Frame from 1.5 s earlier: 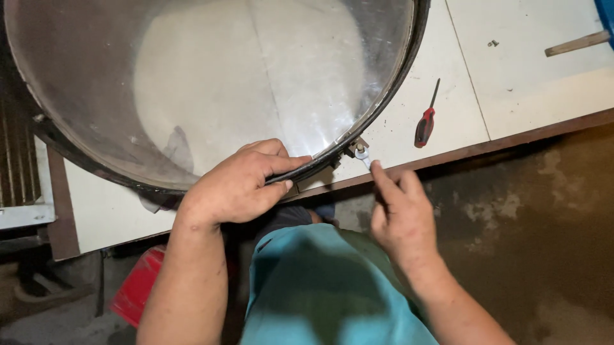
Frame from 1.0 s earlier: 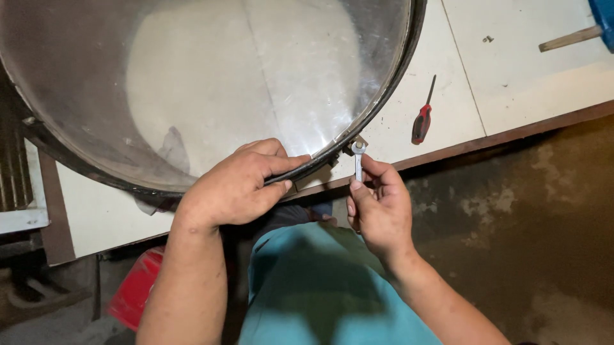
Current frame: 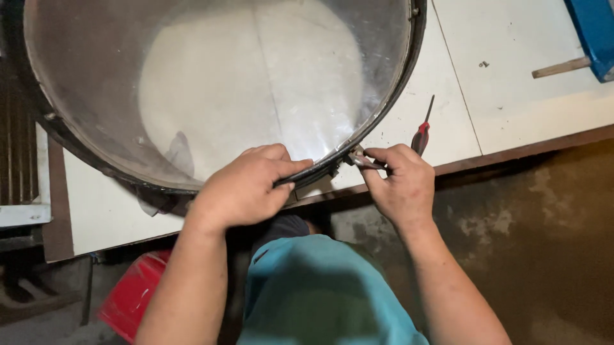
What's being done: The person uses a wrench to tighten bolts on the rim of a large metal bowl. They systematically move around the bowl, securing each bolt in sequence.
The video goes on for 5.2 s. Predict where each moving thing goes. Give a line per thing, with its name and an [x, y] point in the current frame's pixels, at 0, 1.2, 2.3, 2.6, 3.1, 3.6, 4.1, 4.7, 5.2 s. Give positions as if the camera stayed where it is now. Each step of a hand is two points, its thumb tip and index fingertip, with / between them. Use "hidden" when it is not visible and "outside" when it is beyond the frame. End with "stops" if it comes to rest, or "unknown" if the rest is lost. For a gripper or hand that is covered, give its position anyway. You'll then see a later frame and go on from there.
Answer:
silver open-end wrench: [372, 165] [370, 182] [353, 185] [348, 182] [380, 159] [390, 160] [364, 189] [359, 196] [391, 131]
large round drum-like bowl with black rim and clear cover: [213, 40] [231, 36] [235, 19] [233, 7] [240, 1] outside outside [248, 6] [258, 5]
small hex bolt: [358, 155] [357, 154] [350, 162] [354, 163] [356, 166] [364, 156] [353, 173] [352, 178] [352, 173]
left hand: [293, 188]/[310, 167] [342, 165]/[348, 137] [335, 170]/[349, 139] [328, 170]/[355, 147] [331, 167]/[341, 157] [331, 167]/[351, 142] [329, 162]/[351, 141] [331, 164]/[351, 144] [328, 166]/[349, 146]
right hand: [363, 160]/[365, 151] [385, 195]/[371, 193] [356, 201]/[345, 206] [347, 195]/[337, 198] [392, 155]/[383, 158] [411, 192]/[403, 156] [369, 204]/[374, 194] [362, 214]/[359, 212] [403, 122]/[389, 131]

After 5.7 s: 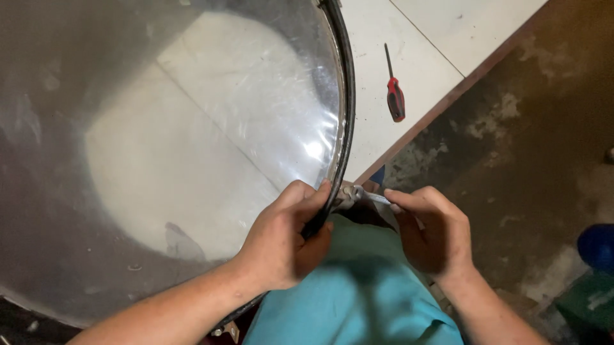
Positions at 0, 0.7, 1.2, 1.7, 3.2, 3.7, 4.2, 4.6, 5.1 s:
silver open-end wrench: [379, 199] [369, 210] [378, 159] [385, 187] [384, 155] [377, 195] [370, 199] [376, 200] [377, 206]
large round drum-like bowl with black rim and clear cover: [139, 120] [131, 119] [143, 119] [143, 116] [154, 124] [157, 123] [148, 127] [145, 120] [157, 124]
small hex bolt: [347, 191] [353, 191] [357, 190] [360, 188] hidden [356, 189] [352, 189] [355, 190] [361, 192]
right hand: [398, 205]/[388, 196] [378, 231]/[374, 212] [413, 150]/[372, 161] [421, 192]/[397, 178] [430, 137]/[379, 139] [409, 199]/[386, 190] [385, 210]/[380, 207] [401, 210]/[383, 198] [389, 218]/[386, 204]

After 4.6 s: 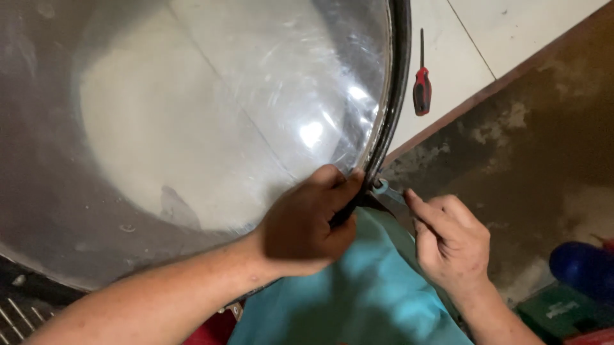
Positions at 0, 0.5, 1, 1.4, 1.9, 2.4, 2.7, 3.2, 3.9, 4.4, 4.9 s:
silver open-end wrench: [399, 198] [397, 204] [397, 211] [416, 168] [445, 180] [404, 198] [400, 200] [406, 166] [398, 196] [397, 192] [385, 181]
large round drum-like bowl with black rim and clear cover: [168, 77] [180, 83] [182, 105] [187, 112] [179, 118] [179, 119] [181, 114] [174, 110] [169, 107] [136, 97] [142, 106]
left hand: [350, 217]/[366, 173] [351, 219]/[369, 173] [352, 221]/[364, 180] [352, 222]/[362, 176] [351, 226]/[364, 180] [353, 222]/[365, 172] [351, 220]/[363, 173] [346, 218]/[362, 174] [355, 226]/[366, 176] [350, 231]/[373, 196] [353, 224]/[370, 186]
right hand: [424, 212]/[407, 197] [409, 217]/[408, 203] [400, 234]/[405, 216] [445, 176]/[420, 160] [477, 202]/[455, 171] [417, 225]/[410, 195] [419, 236]/[406, 198] [468, 164]/[413, 152] [421, 225]/[410, 196] [385, 186]/[387, 179] [395, 188]/[389, 180]

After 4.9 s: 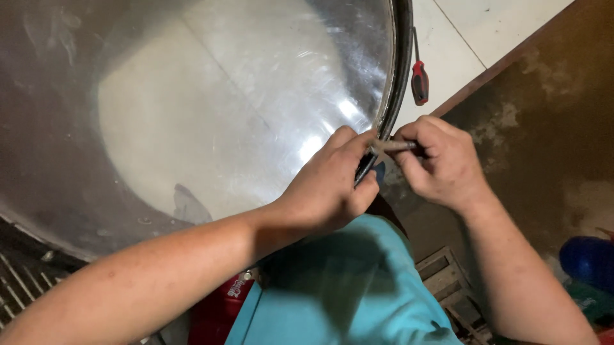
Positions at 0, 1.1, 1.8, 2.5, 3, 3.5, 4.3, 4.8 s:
silver open-end wrench: [396, 146] [397, 167] [413, 143] [440, 141] [406, 167] stops
large round drum-like bowl with black rim and clear cover: [178, 69] [199, 71] [197, 57] [208, 46] [209, 56] [199, 54] [201, 66] [203, 65]
left hand: [372, 176]/[385, 144] [371, 174]/[379, 133] [366, 173]/[381, 129] [366, 176]/[384, 134] [372, 176]/[374, 138] [370, 177]/[372, 136] stops
right hand: [406, 152]/[400, 143] [414, 206]/[408, 172] [453, 139]/[424, 133] [481, 147]/[460, 129] [424, 190]/[422, 170] [416, 192]/[416, 173] [411, 198]/[415, 176] [410, 193]/[413, 174]

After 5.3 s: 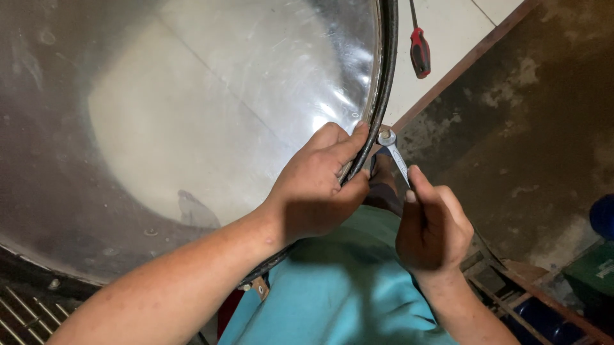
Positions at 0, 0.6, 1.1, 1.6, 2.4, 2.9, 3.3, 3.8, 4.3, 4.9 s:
silver open-end wrench: [399, 162] [400, 162] [405, 158] [413, 115] [417, 149] [407, 154] [395, 157] [414, 129] [440, 113] [410, 155]
large round drum-like bowl with black rim and clear cover: [168, 80] [168, 80] [168, 83] [172, 75] [171, 71] [169, 83] [174, 79] [177, 81] [183, 70] [198, 71]
right hand: [412, 188]/[412, 169] [416, 190]/[414, 172] [424, 182]/[422, 164] [464, 127]/[418, 103] [448, 158]/[442, 148] [432, 175]/[428, 161] [411, 196]/[409, 164] [469, 147]/[433, 121] [498, 118]/[465, 97] [434, 174]/[431, 158]

